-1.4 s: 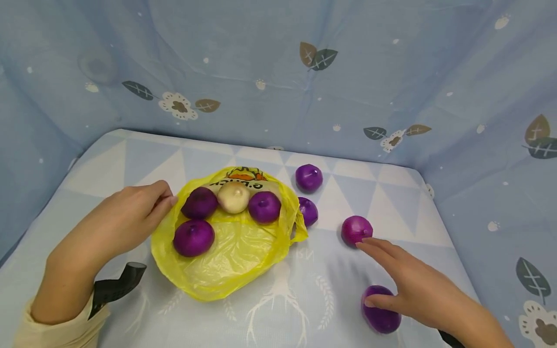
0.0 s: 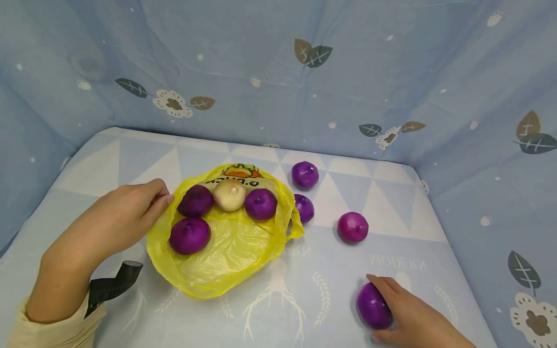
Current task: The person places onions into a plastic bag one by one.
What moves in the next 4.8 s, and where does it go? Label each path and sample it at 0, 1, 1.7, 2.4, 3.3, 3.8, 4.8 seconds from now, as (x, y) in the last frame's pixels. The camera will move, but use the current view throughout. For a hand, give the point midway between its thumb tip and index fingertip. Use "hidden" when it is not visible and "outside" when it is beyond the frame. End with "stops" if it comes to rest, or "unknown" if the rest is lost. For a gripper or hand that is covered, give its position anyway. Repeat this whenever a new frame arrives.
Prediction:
purple onion: (375, 305) (371, 296) (345, 264) (305, 228) (243, 220) (230, 226) (227, 227)
right hand: (367, 310) (366, 301) (342, 267) (303, 231) (240, 221) (228, 228) (225, 228)

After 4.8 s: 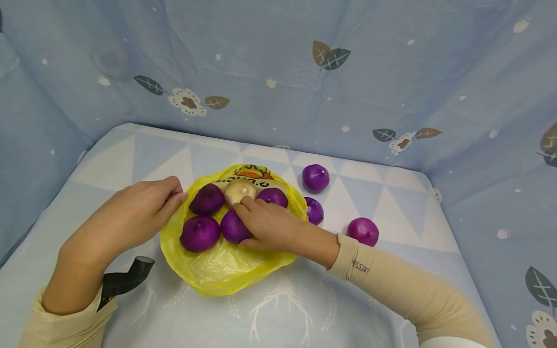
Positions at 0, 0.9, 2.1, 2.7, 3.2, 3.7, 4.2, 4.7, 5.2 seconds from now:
magenta onion: (362, 232) hidden (365, 233) (363, 233) (362, 233) (359, 228) (338, 217) (305, 211) (276, 220)
right hand: (235, 227) (296, 218) (366, 236) (364, 236) (363, 236) (360, 231) (337, 221) (301, 213) (275, 221)

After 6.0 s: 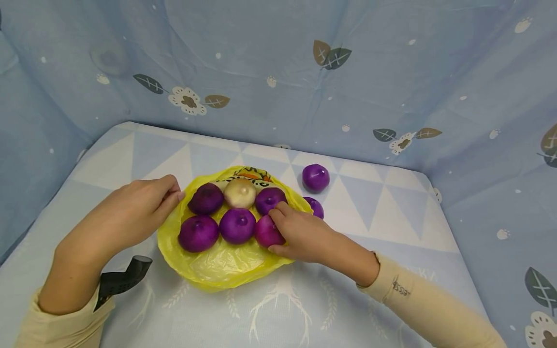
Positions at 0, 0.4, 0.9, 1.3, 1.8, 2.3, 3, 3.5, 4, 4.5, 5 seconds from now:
purple onion: (313, 208) (313, 208) (313, 208) (313, 208) (313, 208) (313, 208) (314, 210) (315, 210) (317, 206) (312, 195) (262, 222)
right hand: (266, 234) (267, 239) (266, 234) (280, 218) (306, 203) (309, 208) (307, 213) (308, 213) (316, 207) (314, 199) (263, 225)

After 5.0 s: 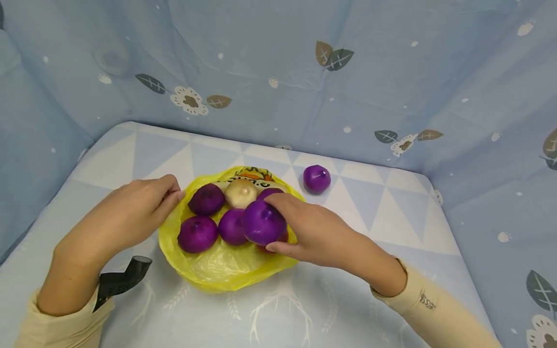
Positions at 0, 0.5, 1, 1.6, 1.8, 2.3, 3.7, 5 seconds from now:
purple onion: (264, 222) (224, 250) (213, 262) (208, 269) stops
right hand: (264, 226) (223, 252) (213, 264) (204, 272) (206, 271) (208, 271) (296, 174) (313, 177)

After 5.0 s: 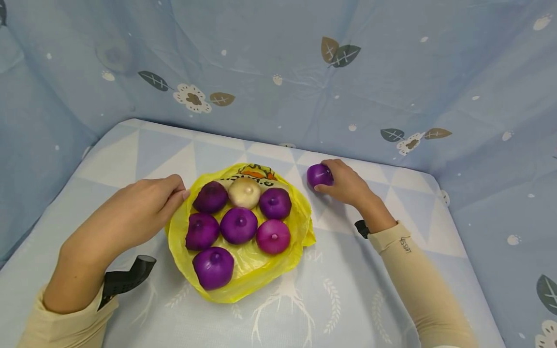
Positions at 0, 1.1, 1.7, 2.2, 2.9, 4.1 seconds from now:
purple onion: (319, 177) (320, 178) (319, 175) (297, 186) (263, 233) (246, 270)
right hand: (317, 176) (317, 177) (315, 176) (295, 190) (259, 236) (242, 274)

